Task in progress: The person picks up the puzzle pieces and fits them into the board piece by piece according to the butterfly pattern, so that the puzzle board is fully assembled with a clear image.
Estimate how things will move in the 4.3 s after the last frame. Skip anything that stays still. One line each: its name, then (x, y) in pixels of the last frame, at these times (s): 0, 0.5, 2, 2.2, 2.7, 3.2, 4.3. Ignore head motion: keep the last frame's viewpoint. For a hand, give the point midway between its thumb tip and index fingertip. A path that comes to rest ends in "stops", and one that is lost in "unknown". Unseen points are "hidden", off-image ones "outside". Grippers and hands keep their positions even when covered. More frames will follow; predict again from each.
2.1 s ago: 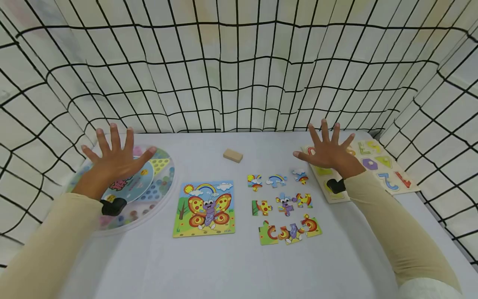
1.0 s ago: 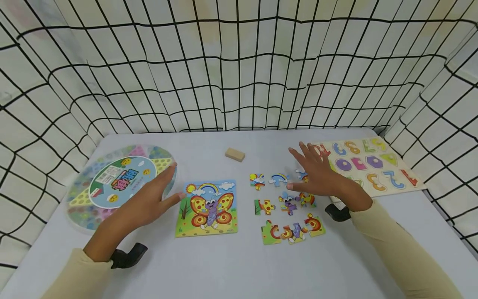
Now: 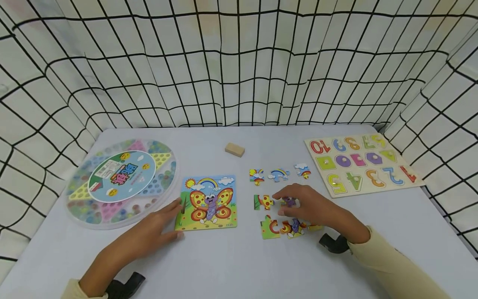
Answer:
green corner puzzle piece with wing: (271, 228) (271, 228) (269, 226) (269, 224) (259, 214) (241, 209) (221, 210)
right hand: (266, 206) (260, 220) (256, 218) (257, 215) (249, 203) (232, 198) (210, 201)

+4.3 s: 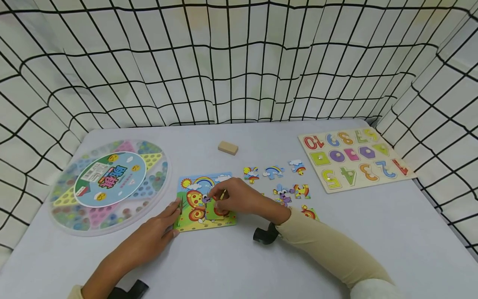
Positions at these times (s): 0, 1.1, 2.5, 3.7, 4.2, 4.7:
green corner puzzle piece with wing: (216, 211) (210, 214) (190, 217) stops
right hand: (204, 202) (198, 210) (178, 211) (203, 195) (224, 192) (236, 192)

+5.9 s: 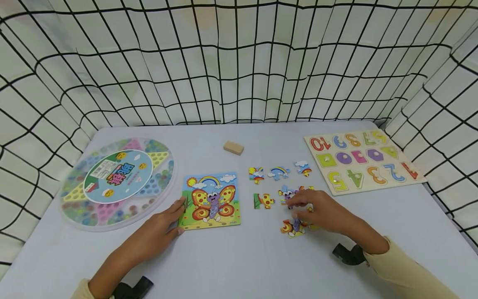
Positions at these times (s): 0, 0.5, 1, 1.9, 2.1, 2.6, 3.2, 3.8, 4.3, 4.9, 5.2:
puzzle piece with purple butterfly body: (293, 227) (293, 227) (292, 228) (292, 228) (292, 229) (283, 221) (266, 207) (248, 208) (233, 209) (221, 211) (215, 212)
right hand: (279, 209) (284, 219) (281, 223) (282, 226) (280, 226) (271, 219) (254, 205) (237, 205) (226, 205) (212, 206) (205, 206)

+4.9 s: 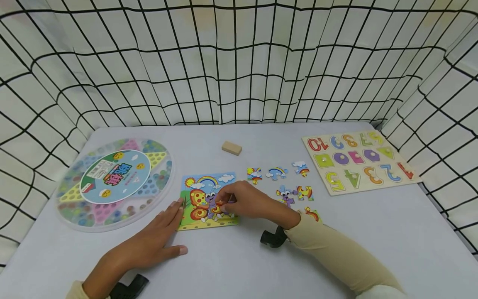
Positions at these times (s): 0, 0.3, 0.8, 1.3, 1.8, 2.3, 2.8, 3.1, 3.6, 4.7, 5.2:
puzzle piece with purple butterfly body: (219, 211) (214, 212) (211, 212) stops
right hand: (210, 206) (203, 206) (197, 208) (195, 209) (196, 209) (194, 209) (194, 210) (193, 210) (197, 201) (233, 199) (249, 200)

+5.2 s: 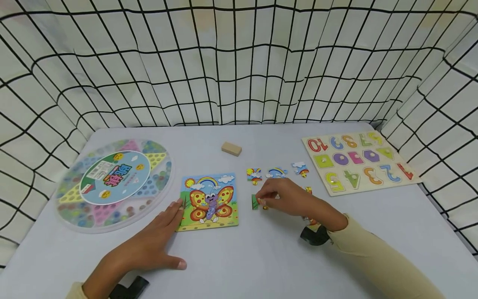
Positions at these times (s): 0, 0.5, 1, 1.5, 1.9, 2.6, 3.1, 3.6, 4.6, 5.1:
corner puzzle piece with red-orange wing: (311, 221) (311, 221) (311, 221) (311, 221) (313, 219) (314, 219) (314, 221) (311, 220) (277, 212) (257, 210)
right hand: (249, 200) (268, 200) (290, 210) (300, 214) (300, 217) (302, 216) (303, 215) (298, 213) (264, 202) (246, 201)

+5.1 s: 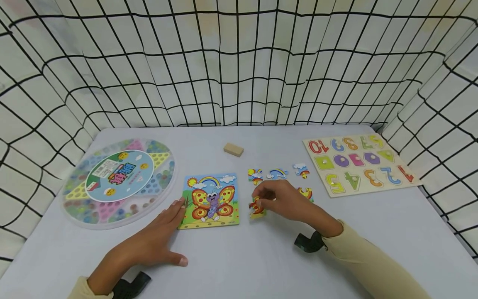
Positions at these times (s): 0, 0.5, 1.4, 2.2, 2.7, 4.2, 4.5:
corner puzzle piece with red-orange wing: (258, 208) (248, 205) (228, 210) stops
right hand: (246, 200) (238, 196) (219, 203) (214, 204) (214, 207) (233, 199) (240, 195)

